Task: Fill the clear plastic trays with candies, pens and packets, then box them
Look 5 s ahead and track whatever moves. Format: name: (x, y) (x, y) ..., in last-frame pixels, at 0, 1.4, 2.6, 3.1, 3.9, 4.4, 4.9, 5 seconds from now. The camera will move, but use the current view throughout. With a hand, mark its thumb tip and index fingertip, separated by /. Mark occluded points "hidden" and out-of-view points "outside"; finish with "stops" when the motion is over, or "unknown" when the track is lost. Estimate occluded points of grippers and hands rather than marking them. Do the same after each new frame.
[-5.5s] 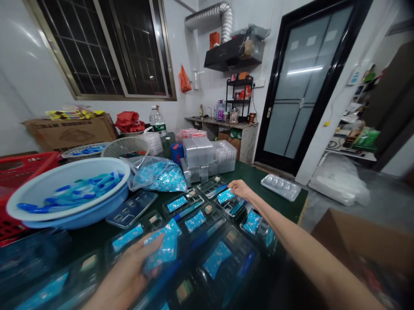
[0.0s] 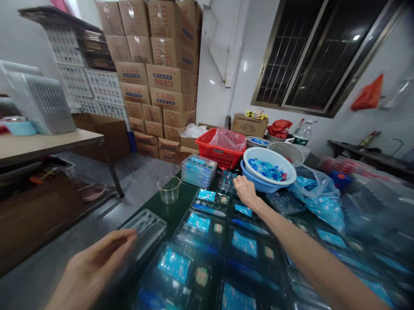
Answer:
clear plastic lid with teal pieces: (228, 182) (216, 290) (214, 201) stops
left hand: (131, 247)/(133, 232) (173, 271)/(185, 261) (201, 200)/(202, 192) (200, 203)/(213, 194) (232, 198)/(234, 189) (234, 202)/(234, 191) (221, 179)/(214, 164) (218, 178)/(208, 159)
right hand: (238, 183)/(236, 184) (253, 293)/(242, 282) (226, 204)/(227, 198) (224, 206)/(224, 201) (237, 189)/(240, 189) (239, 183)/(241, 186) (251, 175)/(250, 180) (251, 183)/(250, 187)

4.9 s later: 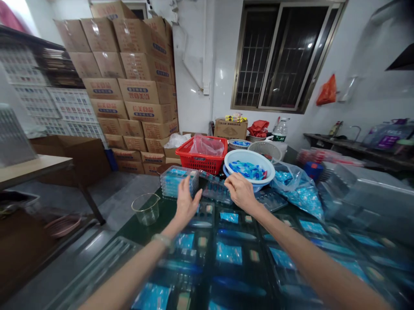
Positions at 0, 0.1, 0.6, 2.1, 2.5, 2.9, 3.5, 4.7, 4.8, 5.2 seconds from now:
clear plastic lid with teal pieces: (213, 186) (210, 191) (183, 247) (183, 253) (183, 250) (180, 203) (196, 208) (192, 213) stops
clear tray with candy packet and pen: (188, 250) (188, 250) (188, 250) (188, 250) (183, 254) (180, 207) (196, 212) (193, 216) stops
left hand: (199, 190)/(190, 176) (194, 190)/(181, 172) (163, 238)/(161, 240) (174, 240)/(166, 227) (176, 233)/(169, 222) (163, 202)/(157, 197) (183, 195)/(182, 197) (214, 212)/(218, 206) (222, 213)/(223, 203) (227, 211)/(223, 200)
right hand: (228, 182)/(227, 187) (226, 190)/(226, 194) (209, 226)/(204, 220) (203, 237)/(204, 236) (206, 230)/(206, 230) (213, 225)/(203, 220) (233, 223)/(227, 222) (225, 198)/(228, 198) (225, 197)/(228, 198) (228, 192)/(227, 194)

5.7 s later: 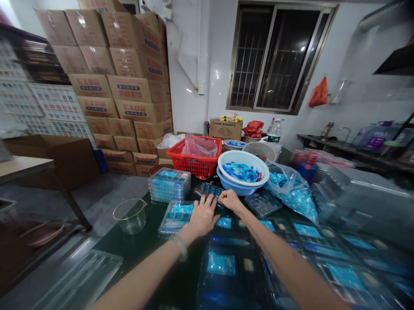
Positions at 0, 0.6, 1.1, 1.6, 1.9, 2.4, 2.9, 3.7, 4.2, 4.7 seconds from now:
clear plastic lid with teal pieces: (208, 191) (210, 191) (209, 193) outside outside outside outside (187, 214) (195, 214) (187, 214)
clear tray with candy packet and pen: outside outside outside outside outside outside outside (186, 218) (193, 217) (186, 217)
left hand: (218, 215)/(218, 200) (219, 213)/(214, 205) (201, 203)/(195, 191) outside outside outside outside (184, 237)/(189, 198) (195, 221)/(191, 197) (179, 210)/(173, 203)
right hand: (216, 198)/(219, 200) (223, 192)/(222, 194) (230, 200)/(230, 206) outside outside outside outside outside (235, 231)/(232, 227) (200, 206)/(204, 208)

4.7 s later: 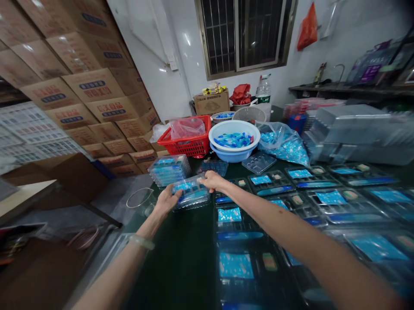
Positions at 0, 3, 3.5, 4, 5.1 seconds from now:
clear plastic lid with teal pieces: (191, 189) (184, 194) stops
clear plastic lid with teal pieces: (213, 167) (209, 166) (206, 161) (203, 174) (163, 287)
right hand: (199, 180)/(204, 181) (215, 174)/(216, 171) (220, 162)/(218, 162) (220, 185)/(217, 188) (169, 246)/(175, 245)

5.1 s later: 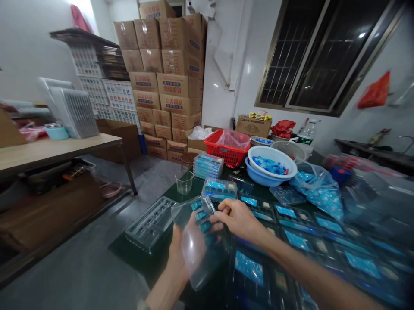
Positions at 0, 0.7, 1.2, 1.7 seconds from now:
clear plastic lid with teal pieces: (201, 239) (202, 234) (213, 225) (234, 226)
left hand: (178, 221)/(202, 209) (190, 219)/(203, 207) (186, 215)/(200, 210) (198, 224)/(181, 204)
right hand: (217, 213)/(219, 215) (224, 213)/(222, 218) (232, 205)/(229, 204) (256, 209)/(252, 207)

